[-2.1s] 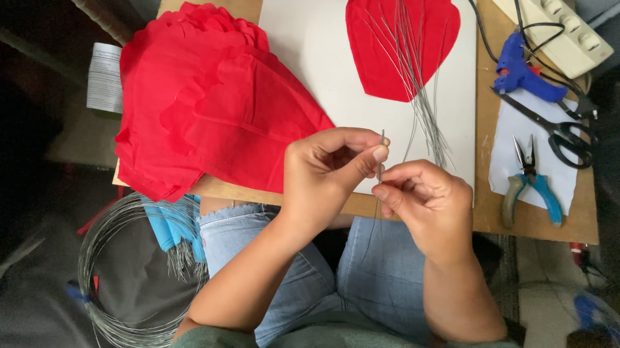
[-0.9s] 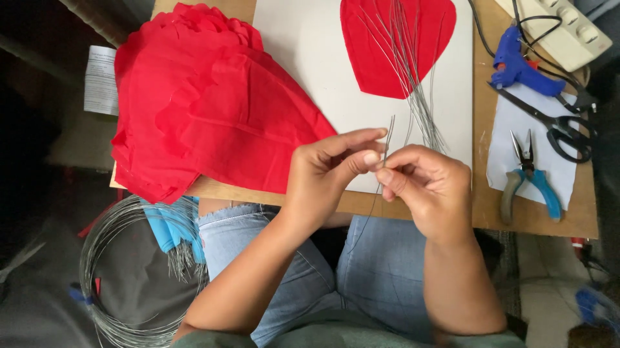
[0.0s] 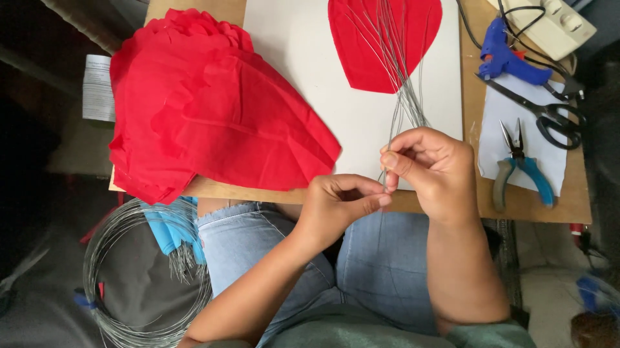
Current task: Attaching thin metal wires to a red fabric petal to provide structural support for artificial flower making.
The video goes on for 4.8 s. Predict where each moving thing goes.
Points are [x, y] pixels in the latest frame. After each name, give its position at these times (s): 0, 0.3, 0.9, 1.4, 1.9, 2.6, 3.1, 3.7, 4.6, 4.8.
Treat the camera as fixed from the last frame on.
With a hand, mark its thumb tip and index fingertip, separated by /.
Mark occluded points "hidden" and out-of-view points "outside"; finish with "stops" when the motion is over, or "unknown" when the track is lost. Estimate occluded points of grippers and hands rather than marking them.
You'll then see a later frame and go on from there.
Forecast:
long thin metal wire: [381, 232] [385, 242] [384, 245] [389, 254] [392, 252] [407, 259] [397, 241] [391, 223] [407, 255] [407, 255]
short thin metal wire: [387, 172] [386, 173] [373, 169] [373, 169] [380, 168] [396, 166] [371, 163] [333, 120] [376, 145] [376, 148]
left hand: [391, 201]/[388, 191] [391, 199]/[389, 195] [387, 186]/[383, 181] [386, 182]/[381, 179] [393, 186]/[389, 176] [402, 222]/[395, 211] [389, 203]/[381, 196] [369, 178]/[362, 174] [389, 214]/[387, 205] [396, 217]/[393, 208]
right hand: [382, 156]/[387, 154] [382, 157]/[388, 153] [388, 177]/[393, 172] [381, 209]/[380, 207] [384, 210]/[385, 205] [396, 184]/[395, 178] [380, 171]/[375, 162] [375, 201]/[374, 200] [387, 194]/[384, 188] [388, 194]/[386, 188]

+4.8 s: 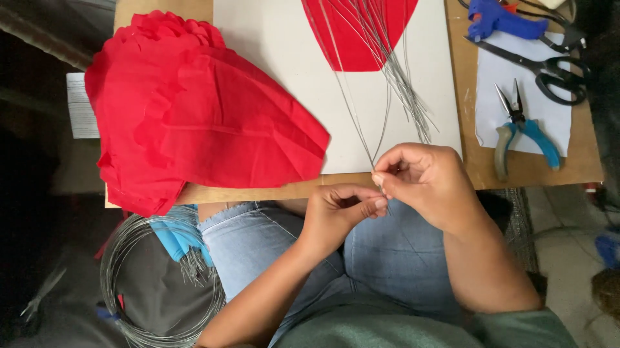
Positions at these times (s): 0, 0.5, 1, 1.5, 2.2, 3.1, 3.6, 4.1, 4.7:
blue-handled needle-nose pliers: [518, 123] [518, 123] [518, 123] [518, 123] [518, 123] [518, 123] [515, 127] [587, 270] [404, 235]
long thin metal wire: [405, 242] [408, 237] [400, 212] [401, 214] [475, 288] [441, 202] [445, 220] [422, 205] [395, 198]
short thin metal wire: [360, 133] [338, 121] [318, 115] [309, 131] [224, 195] [296, 240] [313, 247] [291, 261] [293, 278]
left hand: [390, 203]/[387, 194] [391, 204]/[385, 198] [387, 199]/[377, 193] [383, 202]/[373, 196] [355, 226]/[350, 220] [344, 224]/[350, 227] [354, 228]/[359, 236] [352, 222]/[358, 225] [352, 222]/[362, 224]
right hand: [379, 181]/[375, 174] [375, 180]/[368, 176] [392, 212]/[390, 204] [387, 209]/[386, 213] [371, 225]/[378, 232] [404, 167]/[395, 164] [500, 149]/[520, 144] [574, 285]/[537, 303] [419, 257]/[392, 246]

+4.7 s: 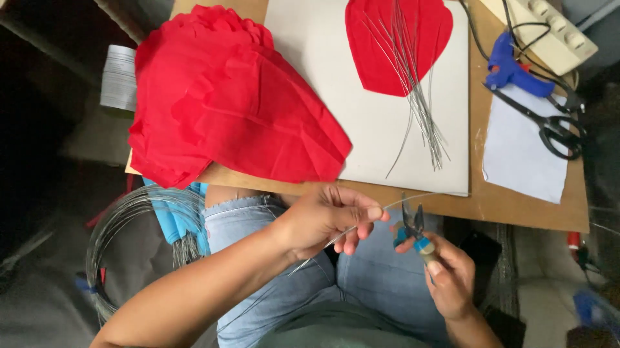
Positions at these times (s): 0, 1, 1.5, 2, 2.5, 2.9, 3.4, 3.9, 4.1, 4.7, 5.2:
blue-handled needle-nose pliers: [417, 237] [438, 229] [439, 222] [431, 222] [426, 225] [427, 225] [428, 226] [387, 204] [378, 209] [399, 226] [371, 271]
long thin metal wire: [421, 195] [489, 212] [487, 208] [475, 230] [471, 238] [476, 237] [477, 226] [428, 189] [419, 200] [487, 233] [457, 268]
short thin metal wire: [315, 256] hidden hidden hidden hidden hidden hidden [299, 260] [298, 261] [311, 281] [381, 84]
short thin metal wire: hidden hidden hidden hidden hidden hidden hidden hidden hidden [316, 280] [400, 91]
left hand: [379, 211]/[385, 217] [423, 226]/[426, 239] [427, 225]/[426, 241] [425, 240]/[431, 251] [422, 247]/[431, 257] [430, 246]/[429, 258] [421, 236]/[423, 248] [377, 213]/[384, 214] [365, 212]/[371, 218] [374, 244]/[377, 252] [407, 164]/[404, 169]
right hand: [429, 257]/[403, 247] [434, 236]/[416, 214] [443, 238]/[411, 205] [423, 221]/[410, 208] [414, 217]/[407, 213] [430, 215]/[422, 199] [428, 210]/[424, 200] [366, 212]/[365, 197] [357, 207]/[364, 206] [371, 229]/[377, 237] [348, 270]/[358, 274]

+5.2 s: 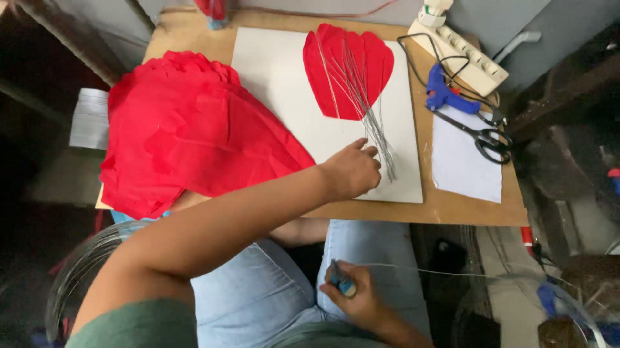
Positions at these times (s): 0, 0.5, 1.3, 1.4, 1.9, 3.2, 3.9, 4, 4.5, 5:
blue-handled needle-nose pliers: [340, 280] [320, 280] [461, 163] [457, 160] [446, 154] stops
long thin metal wire: [417, 270] [406, 237] [339, 254] [318, 241] [412, 274] [318, 171] [312, 164] [310, 164] [305, 164] [301, 161]
short thin metal wire: [354, 121] [346, 131] stops
left hand: [364, 181]/[363, 186] [361, 256]/[365, 266] [266, 242]/[277, 238] [255, 221]/[265, 219] [289, 134]/[301, 124] [311, 145]/[313, 140] [307, 122]/[310, 111] [306, 119]/[309, 105] [300, 106]/[304, 89] [294, 105]/[300, 98]
right hand: [321, 284]/[331, 287] [308, 286]/[304, 272] [458, 161]/[484, 176] [453, 157]/[482, 174] [361, 198]/[342, 199] [331, 202]/[320, 183] [318, 215]/[313, 183] [317, 215]/[313, 183] [311, 223]/[306, 191] [308, 215]/[308, 188]

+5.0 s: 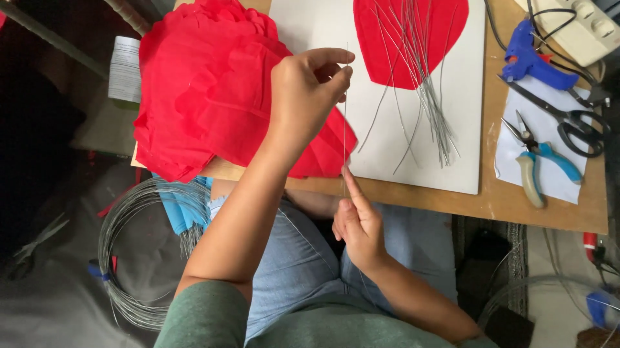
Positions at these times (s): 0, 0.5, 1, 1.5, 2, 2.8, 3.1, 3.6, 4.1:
long thin metal wire: [345, 140] [342, 130] [368, 127] [373, 142] [373, 161] [361, 164] [359, 156] [357, 155] [376, 167]
left hand: [345, 70]/[353, 61] [342, 37]/[346, 42] [366, 95]/[371, 93] [375, 102]/[376, 95] [381, 118]/[385, 95] [354, 114]/[356, 94] [344, 100]/[350, 78] [344, 55]/[342, 85] [376, 119]/[379, 115]
right hand: [346, 203]/[348, 170] [345, 204]/[345, 170] [371, 185]/[370, 155] [373, 189]/[369, 161] [368, 200]/[356, 174] [370, 200]/[349, 190] [371, 198]/[350, 192] [372, 199]/[352, 191] [376, 196]/[376, 166]

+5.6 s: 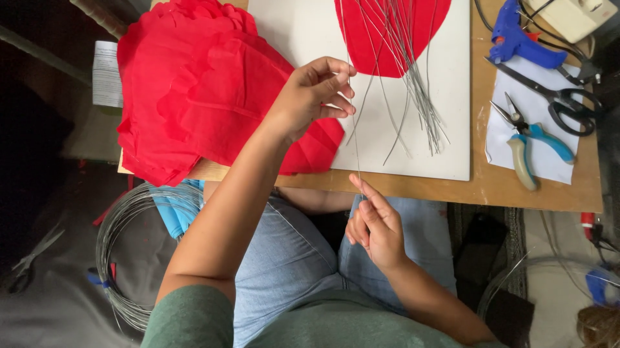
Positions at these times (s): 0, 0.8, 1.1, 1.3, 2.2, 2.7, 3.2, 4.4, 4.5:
long thin metal wire: [356, 145] [358, 151] [356, 147] [358, 147] [459, 157] [457, 158] [397, 177] [346, 185] [343, 188]
short thin metal wire: [369, 87] [369, 87] [369, 87] [369, 87] [372, 39] [371, 41] [384, 125] [334, 133] [330, 141]
left hand: [346, 75]/[353, 75] [355, 69]/[353, 72] [350, 77]/[356, 68] [350, 76]/[355, 66] [372, 70]/[367, 69] [374, 73]/[370, 72] [386, 117]/[389, 118] [335, 140]/[346, 135] [330, 136]/[341, 131]
right hand: [363, 203]/[354, 175] [365, 202]/[346, 195] [363, 202]/[346, 191] [364, 202]/[348, 191] [448, 186]/[432, 171] [445, 187]/[432, 170] [392, 198]/[380, 183] [368, 249]/[356, 250] [369, 256]/[358, 257]

